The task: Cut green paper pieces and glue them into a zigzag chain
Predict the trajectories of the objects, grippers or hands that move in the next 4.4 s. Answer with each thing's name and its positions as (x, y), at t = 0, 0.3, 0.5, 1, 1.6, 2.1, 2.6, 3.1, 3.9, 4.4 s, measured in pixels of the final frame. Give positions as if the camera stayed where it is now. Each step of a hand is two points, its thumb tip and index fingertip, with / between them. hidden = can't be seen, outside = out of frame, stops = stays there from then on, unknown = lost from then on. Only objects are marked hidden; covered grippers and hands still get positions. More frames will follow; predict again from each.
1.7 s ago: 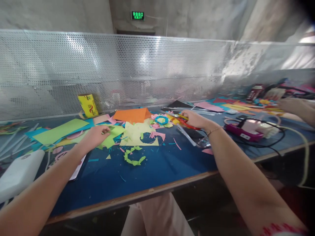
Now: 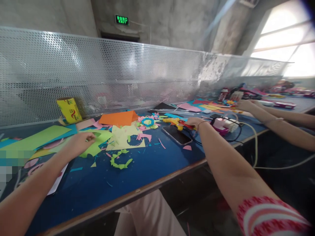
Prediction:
red-handled scissors: (186, 124) (192, 117) (179, 114) (136, 106) (130, 118) (123, 121) (129, 129) (124, 132) stops
green paper sheet with cut edges: (97, 141) (97, 141) (96, 142) (100, 130) (111, 131) (101, 123) (85, 122) (95, 124) (94, 125) (97, 126)
left hand: (94, 140)/(95, 139) (94, 139)/(94, 139) (94, 139)/(95, 140) (96, 131)/(99, 122) (111, 140)/(107, 137) (99, 126)/(101, 125) (82, 121)/(82, 124) (91, 124)/(92, 126) (91, 123)/(92, 124) (94, 124)/(95, 126)
right hand: (178, 124)/(187, 127) (183, 116)/(190, 116) unknown

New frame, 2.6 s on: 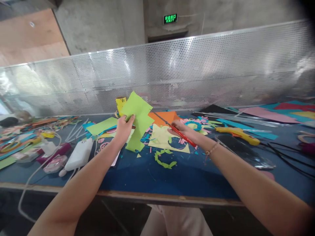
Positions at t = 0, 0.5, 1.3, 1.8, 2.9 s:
green paper sheet with cut edges: (137, 117) (144, 120) (144, 120) (146, 121) (150, 126)
left hand: (136, 115)/(134, 118) (142, 119)/(142, 122) (143, 119)/(142, 120) (145, 120)/(144, 122) (149, 124)/(149, 126)
right hand: (168, 131)/(172, 129) (163, 134)/(170, 135) (160, 134)/(168, 135) (163, 130)/(169, 136) (160, 131)/(169, 136)

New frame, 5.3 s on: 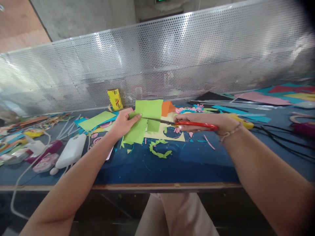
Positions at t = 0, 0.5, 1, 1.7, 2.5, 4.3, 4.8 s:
green paper sheet with cut edges: (145, 118) (145, 119) (145, 120) (145, 118) (135, 113) (125, 128) (125, 128)
small green paper piece: (154, 125) (154, 128) (154, 129) (153, 129) hidden (161, 122) (159, 122)
left hand: (142, 116)/(140, 118) (143, 116)/(142, 118) (143, 117)/(142, 121) (143, 117)/(141, 120) (134, 111)/(135, 113) (143, 114)/(140, 109) (158, 125)/(157, 124)
right hand: (181, 129)/(184, 122) (176, 132)/(180, 130) (175, 132)/(181, 129) (175, 134)/(179, 131) (176, 123)/(184, 121) (162, 123)/(158, 122) (162, 123)/(160, 119)

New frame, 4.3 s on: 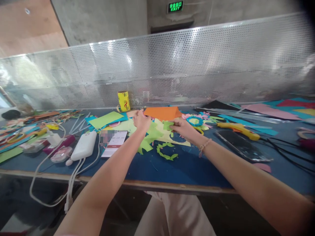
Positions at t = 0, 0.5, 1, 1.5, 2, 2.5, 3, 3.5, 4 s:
left hand: (152, 118)/(149, 112) (166, 128)/(166, 127) (165, 126)/(164, 125) (164, 124)/(165, 122) (164, 120)/(164, 123) (169, 121)/(168, 124) stops

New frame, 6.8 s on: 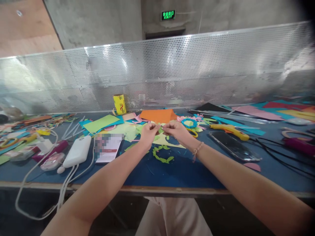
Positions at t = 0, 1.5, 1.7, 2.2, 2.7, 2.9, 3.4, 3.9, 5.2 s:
small green paper piece: (161, 127) (163, 128) (163, 128) (163, 127) (162, 127) (163, 127) (160, 125) (157, 126) (154, 125)
left hand: (162, 124)/(159, 129) (164, 125)/(160, 129) (163, 124)/(159, 129) (163, 124)/(160, 127) (162, 123)/(158, 128) (165, 127)/(160, 128) (162, 127)/(158, 126) (158, 123)/(157, 124) (153, 123)/(154, 123)
right hand: (161, 129)/(163, 130) (164, 127)/(165, 130) (165, 123)/(166, 127) (164, 125)/(165, 127) (163, 128)/(164, 127) (166, 127)/(164, 125) (180, 134)/(180, 130) (173, 131)/(179, 132) (166, 131)/(172, 137)

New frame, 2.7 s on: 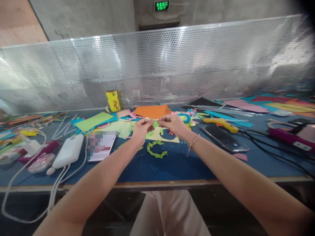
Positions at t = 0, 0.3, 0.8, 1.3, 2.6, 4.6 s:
red-handled scissors: hidden hidden (174, 128) (176, 127) (168, 127) hidden
small green paper piece: (156, 123) (157, 123) (153, 121) (151, 122) (148, 122) (152, 123)
left hand: (155, 119)/(152, 124) (158, 123)/(154, 124) (156, 123)/(152, 122) (152, 119)/(150, 120) (147, 119)/(148, 119) (151, 120)/(150, 119)
right hand: (157, 124)/(158, 122) (159, 123)/(158, 121) (174, 129)/(174, 125) (168, 127)/(173, 128) (160, 127)/(166, 133) unknown

